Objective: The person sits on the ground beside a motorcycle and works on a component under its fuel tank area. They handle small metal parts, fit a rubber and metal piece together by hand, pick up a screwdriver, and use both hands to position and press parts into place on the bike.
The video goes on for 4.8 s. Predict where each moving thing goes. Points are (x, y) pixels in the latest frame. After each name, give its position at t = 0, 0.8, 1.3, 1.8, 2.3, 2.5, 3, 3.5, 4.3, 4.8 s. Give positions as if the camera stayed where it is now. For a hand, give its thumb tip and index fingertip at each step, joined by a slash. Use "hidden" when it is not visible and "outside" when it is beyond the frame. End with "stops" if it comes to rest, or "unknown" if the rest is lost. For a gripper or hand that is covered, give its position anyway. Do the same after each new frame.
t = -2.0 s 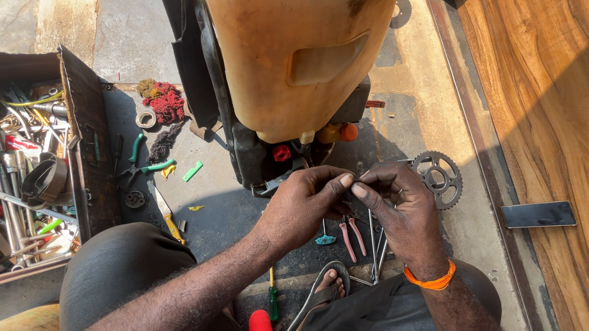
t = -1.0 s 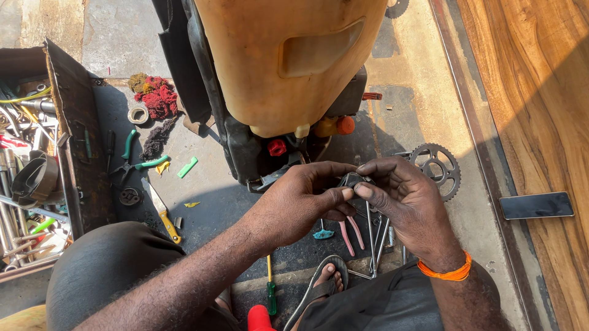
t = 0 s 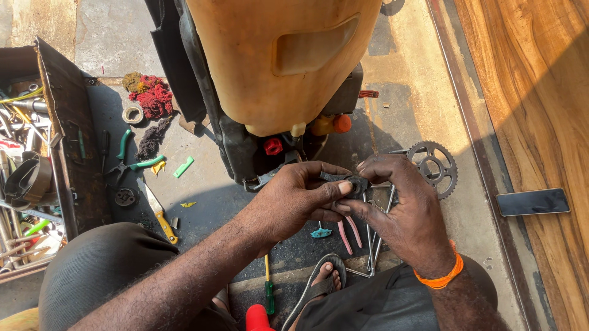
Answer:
small black lever with round hub: (354, 185) (350, 172) (351, 166) stops
left hand: (345, 182)/(349, 181) (330, 170)/(335, 169) (330, 166)/(334, 164) (348, 172)/(337, 168) (344, 177)/(337, 166) (345, 176)/(341, 166) (347, 176)/(340, 159) (346, 183)/(344, 161) (357, 187)/(340, 146) (349, 179)/(342, 166)
right hand: (344, 206)/(364, 171) (349, 190)/(367, 163) (349, 188)/(365, 158) (349, 189)/(365, 160) (366, 178)/(350, 165) (367, 177)/(353, 168) (366, 183)/(356, 167) (362, 190)/(357, 170) (369, 178)/(359, 167) (369, 177)/(361, 169)

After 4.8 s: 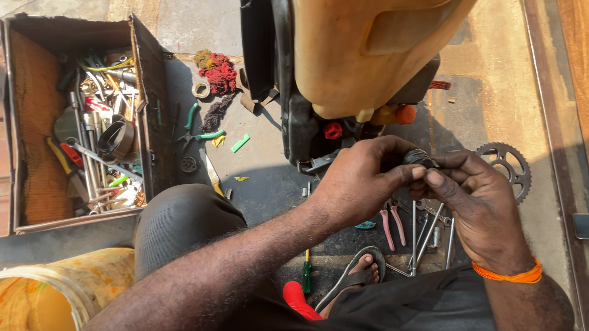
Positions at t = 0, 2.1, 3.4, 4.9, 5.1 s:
small black lever with round hub: (419, 162) hidden (392, 165) (333, 173) (335, 175)
left hand: (419, 173)/(409, 159) (401, 116)/(385, 107) (395, 175)/(389, 163) (330, 177)/(326, 171) (325, 182)/(324, 175)

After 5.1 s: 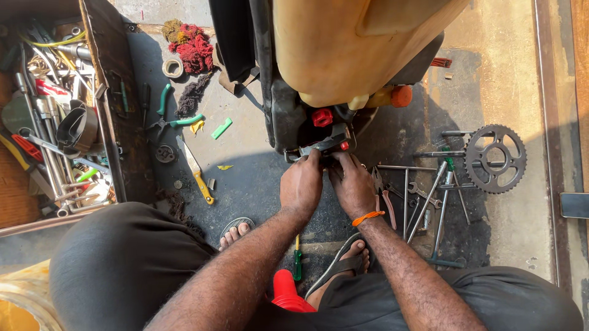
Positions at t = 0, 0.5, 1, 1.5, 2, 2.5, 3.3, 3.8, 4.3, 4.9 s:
small metal bolt: hidden hidden hidden hidden hidden hidden hidden hidden (295, 170) (321, 160)
left hand: (315, 169)/(314, 161) (313, 167)/(305, 164) (318, 164)/(305, 162) (324, 159)/(315, 144) (325, 156)/(311, 149) (316, 151)/(305, 142) (279, 188)/(278, 184) (283, 191)/(280, 186) (295, 170)/(297, 170) (321, 157)/(323, 158)
right hand: (330, 170)/(334, 157) (327, 171)/(333, 156) (329, 168)/(333, 154) (332, 163)/(344, 157) (329, 164)/(337, 166) (322, 208)/(329, 204) (308, 222)/(311, 214) (310, 214)/(312, 209) (314, 182)/(311, 178) (334, 162)/(332, 158)

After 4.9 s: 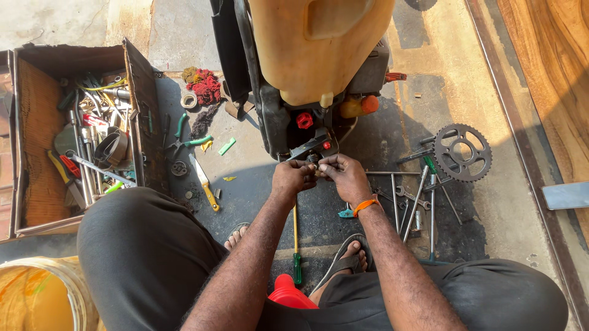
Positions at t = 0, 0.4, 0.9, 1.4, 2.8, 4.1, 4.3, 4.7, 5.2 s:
small metal bolt: (312, 168) (317, 163) (313, 161) (313, 158) (304, 157) hidden hidden hidden hidden
left hand: (311, 164)/(313, 166) (316, 161)/(317, 163) (314, 159)/(312, 160) (311, 158)/(313, 161) (301, 156)/(302, 161) (300, 143)/(301, 143) (297, 147)/(300, 146) (297, 149)/(298, 150) (296, 149)/(299, 145)
right hand: (322, 167)/(320, 164) (327, 163)/(325, 163) (323, 161)/(318, 159) (321, 158)/(318, 156) (315, 155)/(313, 150) (319, 161)/(328, 138) (313, 166)/(324, 131) (308, 169)/(319, 134) (309, 170)/(324, 133)

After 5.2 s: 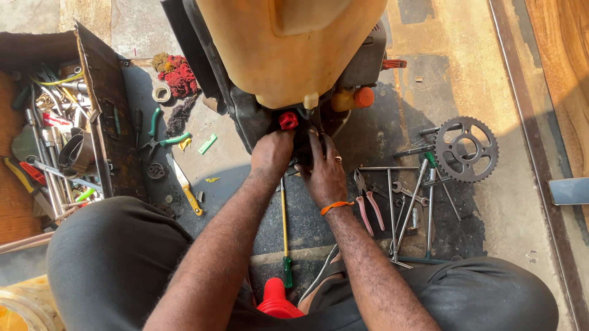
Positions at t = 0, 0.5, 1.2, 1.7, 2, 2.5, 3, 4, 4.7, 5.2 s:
small black lever with round hub: hidden (297, 161) (311, 152) (313, 151) (318, 150) (312, 150) (314, 148) (315, 152) stops
left hand: (285, 144)/(289, 140) (289, 151)/(285, 151) (291, 136)/(312, 155) (302, 140)/(323, 139) (305, 139)/(324, 142) (302, 138)/(325, 139) (303, 137)/(322, 138) (301, 140)/(320, 151) stops
right hand: (299, 168)/(315, 130) (301, 154)/(305, 136) (315, 141)/(317, 137) (313, 145)/(302, 133) (320, 148)/(308, 135) (309, 151)/(314, 143) (308, 153)/(316, 147) (308, 145)/(315, 143) (301, 148)/(315, 147) (305, 149)/(316, 142)

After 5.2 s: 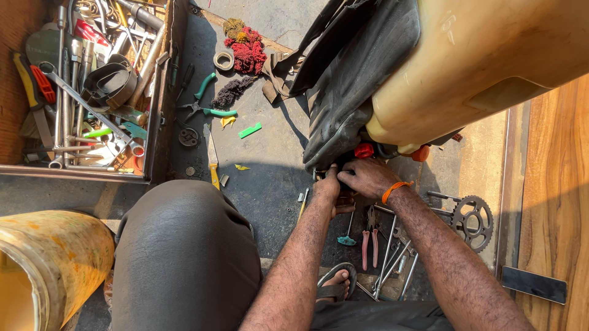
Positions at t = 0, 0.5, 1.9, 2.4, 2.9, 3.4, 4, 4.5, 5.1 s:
small black lever with round hub: (342, 182) (343, 181) (323, 186) hidden hidden hidden (331, 178) stops
left hand: (333, 165)/(342, 183) (332, 161)/(344, 176) (280, 207)/(279, 203) (305, 160)/(294, 161) (329, 163)/(331, 159) (330, 163)/(332, 158) (320, 168)/(316, 162) (326, 193)/(330, 190) (330, 190)/(329, 189)
right hand: (340, 175)/(346, 171) (351, 193)/(342, 169) (339, 182)/(328, 169) (339, 177)/(327, 165) (341, 175)/(335, 166) (349, 175)/(344, 155) (336, 186)/(341, 156) (337, 187)/(344, 157) (340, 187)/(351, 170)

